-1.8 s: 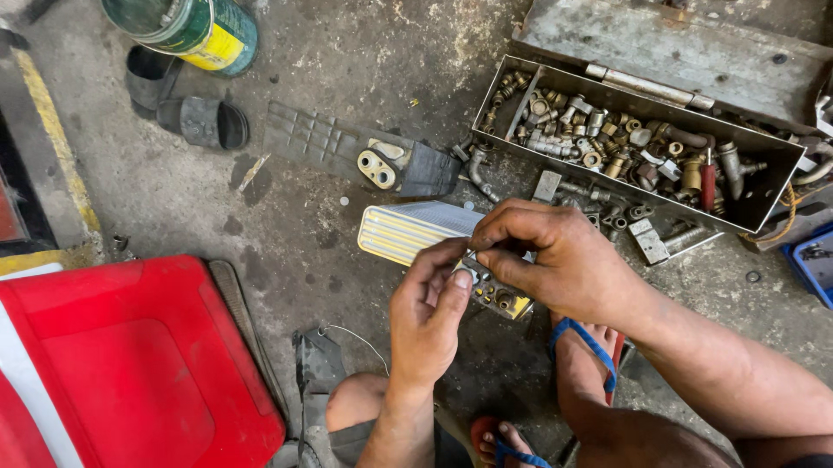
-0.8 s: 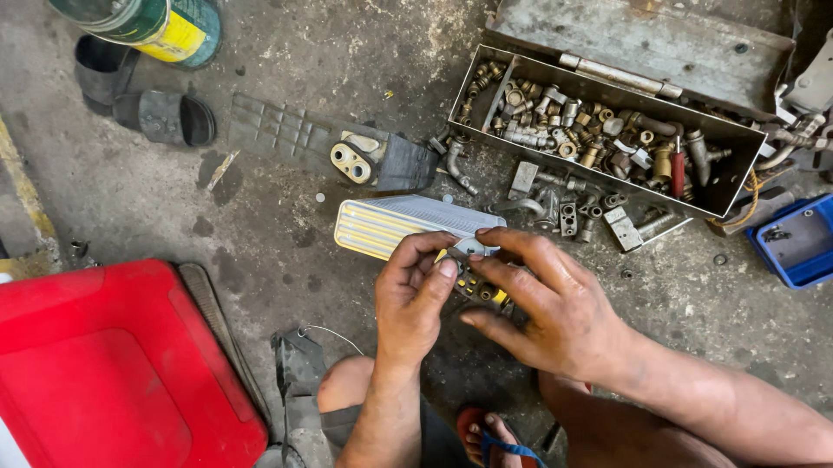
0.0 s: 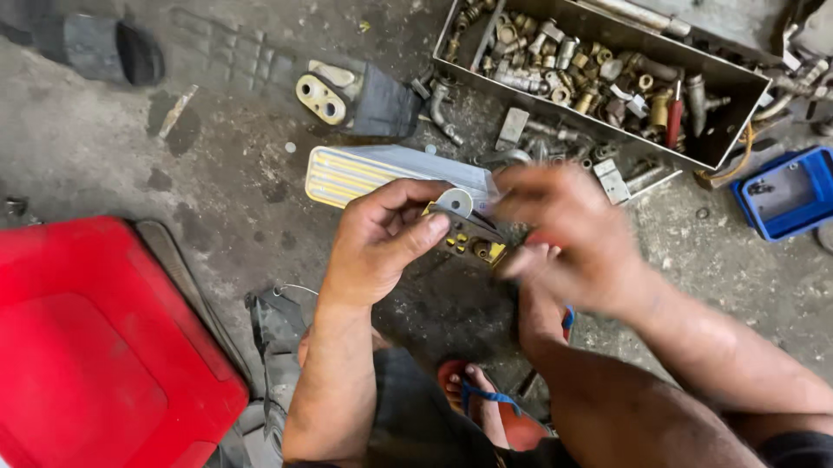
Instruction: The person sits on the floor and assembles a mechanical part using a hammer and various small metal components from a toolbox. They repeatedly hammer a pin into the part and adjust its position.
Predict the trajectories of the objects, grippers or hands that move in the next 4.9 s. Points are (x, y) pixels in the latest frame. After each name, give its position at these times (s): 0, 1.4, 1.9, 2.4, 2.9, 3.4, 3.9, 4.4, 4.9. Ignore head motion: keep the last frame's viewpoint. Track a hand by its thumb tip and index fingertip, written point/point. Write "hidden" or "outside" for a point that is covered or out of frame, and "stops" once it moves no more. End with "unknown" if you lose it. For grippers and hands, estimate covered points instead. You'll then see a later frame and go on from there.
silver evaporator core with valve block: (388, 182) (362, 197) (347, 201) (343, 215) (351, 195) (348, 200) (340, 197) (343, 193) (343, 177)
left hand: (441, 224)/(446, 196) (452, 189)/(461, 171) (441, 178)/(450, 164) (394, 146)/(409, 134) (403, 119)/(416, 108) (412, 125)/(423, 115) (404, 122)/(414, 111) (407, 111)/(416, 104) (408, 93)/(422, 91)
right hand: (502, 263)/(504, 219) (539, 277)/(510, 231) (435, 240)/(426, 220) (392, 244)/(371, 231) (399, 206)/(384, 190) (418, 219)/(400, 212) (408, 205)/(418, 177) (407, 193)/(424, 169) (411, 203)/(419, 171)

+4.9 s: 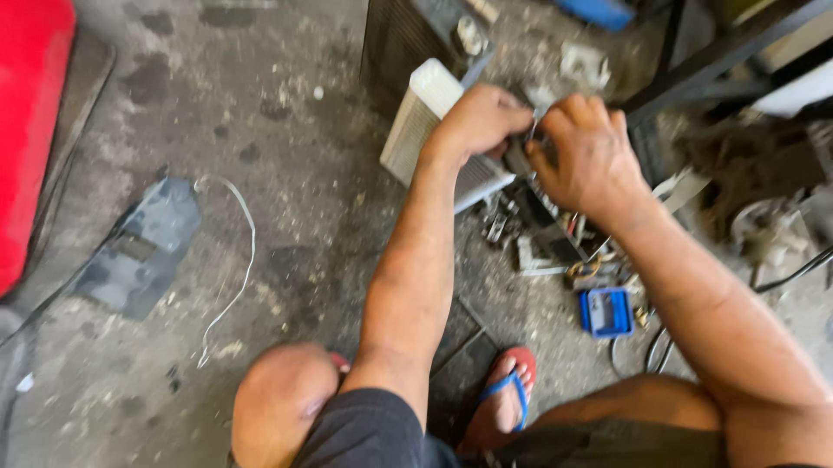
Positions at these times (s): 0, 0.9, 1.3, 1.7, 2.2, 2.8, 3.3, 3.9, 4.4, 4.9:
blue T-handle hex key: hidden hidden hidden hidden (492, 291) outside (688, 28) (685, 36) (672, 41) (676, 44)
left hand: (531, 115)/(525, 125) (531, 135)/(527, 139) (531, 131)/(527, 133) (534, 124)/(526, 128) (535, 110)/(528, 117) (545, 104)/(534, 113) (548, 105)/(537, 113) (550, 105)/(541, 113) stops
right hand: (528, 147)/(547, 133) (434, 277)/(428, 250) (428, 265)/(418, 240) (465, 282)/(453, 269) (513, 286)/(508, 281) (654, 48)/(669, 34) (634, 58)/(650, 52) (614, 67)/(633, 55) (611, 68)/(621, 63) (612, 73)/(603, 66)

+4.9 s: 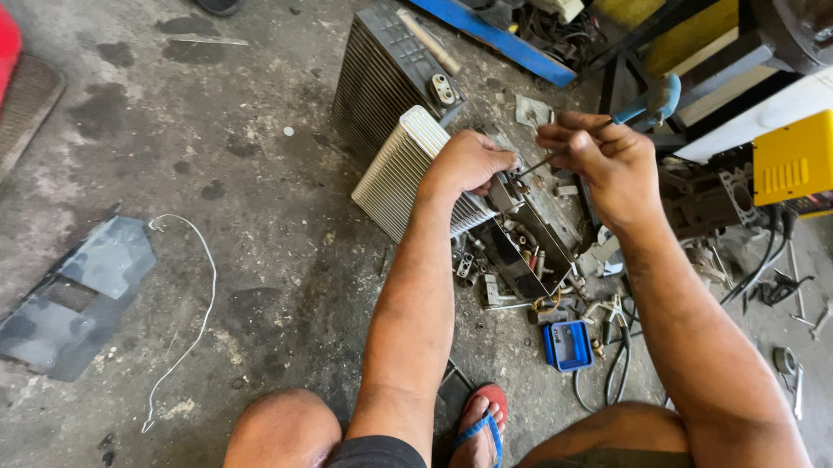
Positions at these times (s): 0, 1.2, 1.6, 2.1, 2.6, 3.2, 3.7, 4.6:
blue T-handle hex key: (625, 117) (610, 116) (611, 118) (611, 118) (621, 125) (629, 136) (632, 132) (628, 123)
left hand: (516, 159)/(508, 165) (512, 161)/(503, 164) (511, 161)/(504, 166) (515, 165)/(503, 169) (521, 174)/(507, 168) (525, 176)/(508, 171) (529, 174)/(514, 172) (530, 172)/(516, 172)
right hand: (573, 136)/(564, 130) (549, 152)/(548, 143) (534, 190)/(539, 176) (518, 200)/(524, 192) (635, 136)/(663, 65) (666, 97)/(689, 90) (674, 124)/(674, 88) (667, 115)/(656, 84)

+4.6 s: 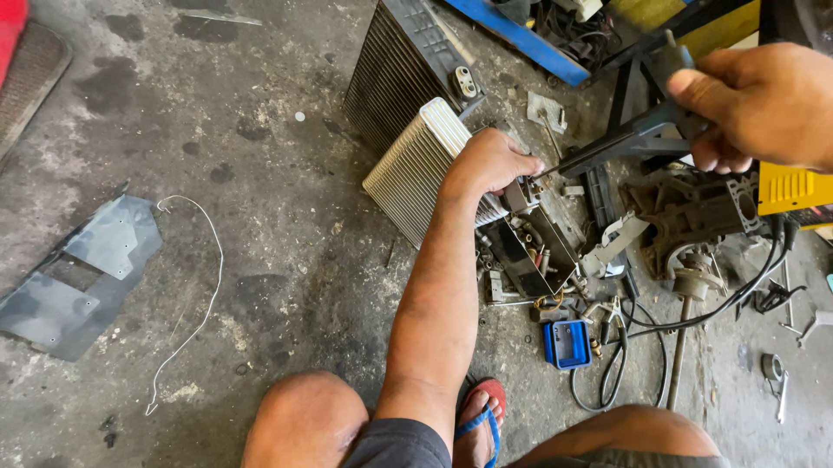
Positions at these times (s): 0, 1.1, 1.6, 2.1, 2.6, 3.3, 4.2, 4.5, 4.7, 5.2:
silver evaporator core with valve block: (422, 172) (424, 173) (425, 173) (425, 174) (426, 174) (425, 178) (426, 176) (416, 166) (433, 164) (505, 167)
blue T-handle hex key: (647, 125) (669, 124) (663, 131) (680, 117) (686, 127) (683, 133) (647, 149) (604, 163) (579, 171) (526, 187)
left hand: (542, 169)/(527, 168) (541, 173)/(524, 170) (548, 171)/(525, 179) (557, 164)/(529, 177) (559, 167)/(532, 177) (554, 170)/(529, 177) (545, 173)/(523, 179) (523, 179)/(507, 182) (509, 182)/(501, 181) (521, 192)/(514, 186)
right hand: (687, 118)/(679, 87) (681, 116)/(650, 78) (693, 73)/(696, 48) (674, 79)/(676, 62) (681, 75)/(685, 53) (689, 80)/(691, 53) (663, 154)/(659, 124) (567, 199)/(564, 180) (533, 217)/(538, 203) (499, 176)/(504, 161)

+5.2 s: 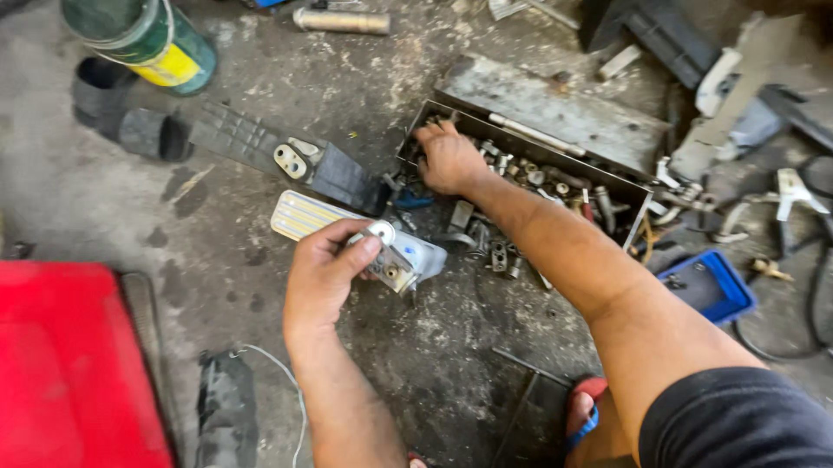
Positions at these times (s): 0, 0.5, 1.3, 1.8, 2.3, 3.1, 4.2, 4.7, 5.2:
silver evaporator core with valve block: (341, 231) (344, 230) (282, 293) (294, 284) (300, 278) (300, 278) (304, 277) (307, 274) (307, 270)
blue T-handle hex key: (411, 200) (411, 200) (362, 272) (286, 382) (236, 419) (196, 399) (145, 395) (258, 253) (284, 231)
left hand: (375, 242)/(378, 227) (381, 240)/(383, 226) (345, 256)/(357, 252) (358, 236)/(370, 229) (365, 226)/(375, 219) (361, 226)/(371, 218) (361, 219)/(369, 213) (362, 214)/(371, 213) (365, 208)/(372, 212)
right hand: (421, 163)/(419, 140) (391, 125)/(404, 137) (606, 273)/(554, 222) (488, 309)/(410, 243) (437, 320)/(360, 269) (373, 283)/(363, 252) (336, 207)/(250, 165) (322, 62)/outside (326, 45)/outside

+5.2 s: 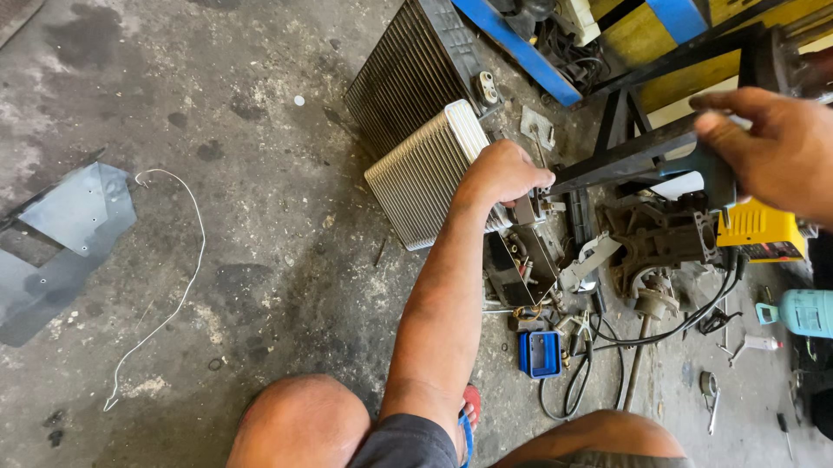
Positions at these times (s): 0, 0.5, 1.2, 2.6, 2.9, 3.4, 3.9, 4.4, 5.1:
right hand: (707, 127)/(702, 107) (719, 136)/(707, 153) (712, 174)/(722, 163) (720, 140)/(701, 117) (714, 133)/(703, 140) (721, 157)/(726, 137) (714, 153)/(715, 145) (720, 172)/(706, 135) (728, 130)/(743, 84)

